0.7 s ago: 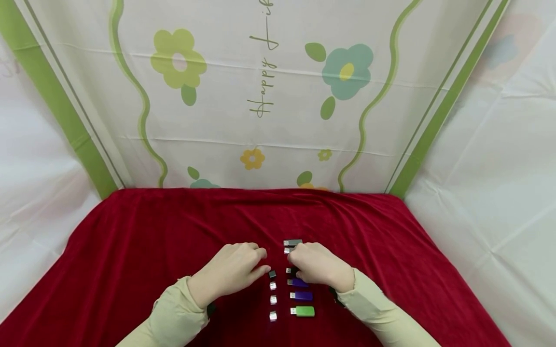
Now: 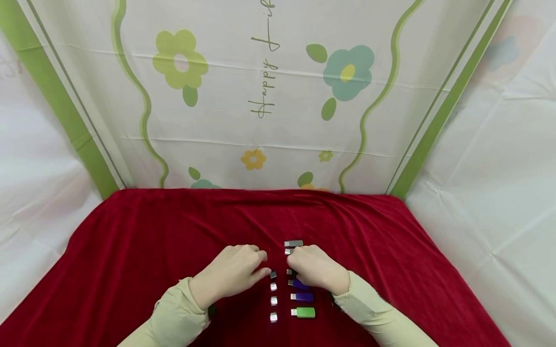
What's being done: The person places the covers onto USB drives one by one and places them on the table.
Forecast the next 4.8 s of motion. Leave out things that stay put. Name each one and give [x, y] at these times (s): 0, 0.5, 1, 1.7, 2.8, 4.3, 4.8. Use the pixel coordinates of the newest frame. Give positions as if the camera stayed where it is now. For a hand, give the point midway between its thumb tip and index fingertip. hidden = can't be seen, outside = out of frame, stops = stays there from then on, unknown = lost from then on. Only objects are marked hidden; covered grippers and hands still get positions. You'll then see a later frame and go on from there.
black USB drive: [295, 273] [295, 273] [294, 271] [305, 249] stops
black USB cap: [273, 275] [273, 275] [273, 275] [273, 275] [273, 274] [273, 269] [271, 256]
left hand: [262, 274] [262, 275] [262, 275] [265, 272] [268, 280] [273, 277] [271, 263]
right hand: [303, 273] [303, 273] [303, 272] [311, 255] stops

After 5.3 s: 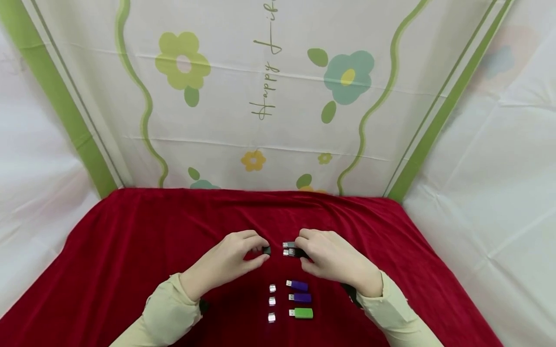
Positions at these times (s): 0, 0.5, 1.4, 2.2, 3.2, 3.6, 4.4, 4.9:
black USB drive: [299, 253] [297, 248] [295, 249] [291, 250] [288, 254] stops
black USB cap: [267, 251] [270, 250] [272, 253] [272, 253] [275, 255] stops
right hand: [306, 258] [301, 253] [297, 252] [296, 254] [290, 258] stops

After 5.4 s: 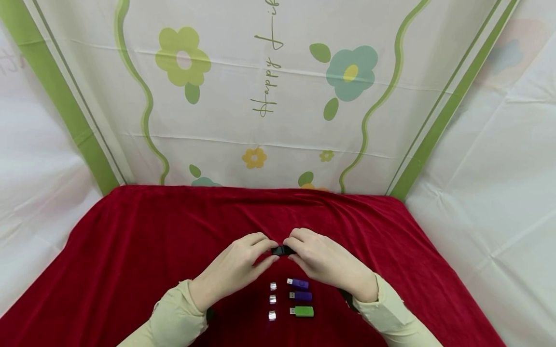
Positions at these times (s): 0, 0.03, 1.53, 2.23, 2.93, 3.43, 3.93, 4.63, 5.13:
right hand: [289, 256] [290, 257] [290, 255] [291, 255] [292, 254] [290, 258] [289, 261] [289, 254] [302, 257]

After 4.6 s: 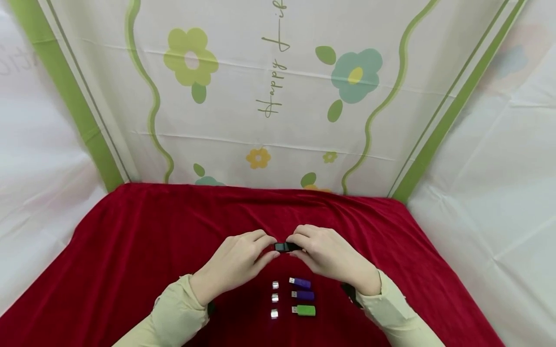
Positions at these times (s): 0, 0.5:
right hand: [292, 252] [304, 256]

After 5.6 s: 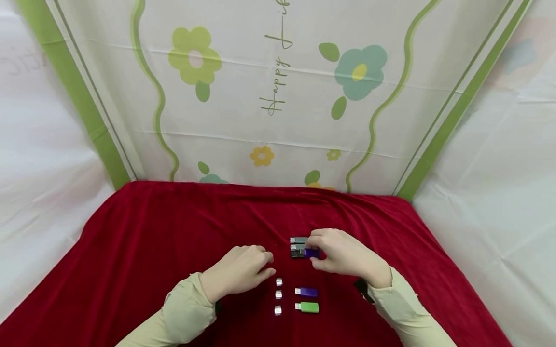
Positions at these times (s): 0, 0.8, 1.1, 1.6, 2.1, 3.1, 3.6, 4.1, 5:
clear USB cap: [279, 281] [279, 281] hidden hidden hidden hidden [278, 248] [279, 250] [283, 258]
left hand: [270, 273] [278, 282] [281, 285] [281, 284] [277, 285] [278, 277] [283, 254] [282, 256] [287, 263]

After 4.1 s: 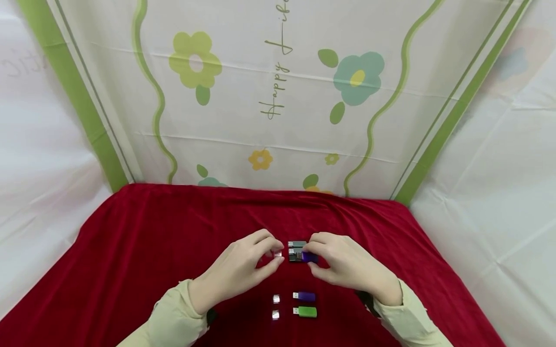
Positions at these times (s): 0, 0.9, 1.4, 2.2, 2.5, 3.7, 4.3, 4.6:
purple USB drive: [308, 256] [305, 262] [302, 266] [300, 268] stops
clear USB cap: [277, 254] [281, 262] [282, 265] [283, 268] stops
left hand: [280, 260] [285, 267] [286, 271] [287, 274] stops
right hand: [308, 262] [306, 267] [303, 271] [302, 274] stops

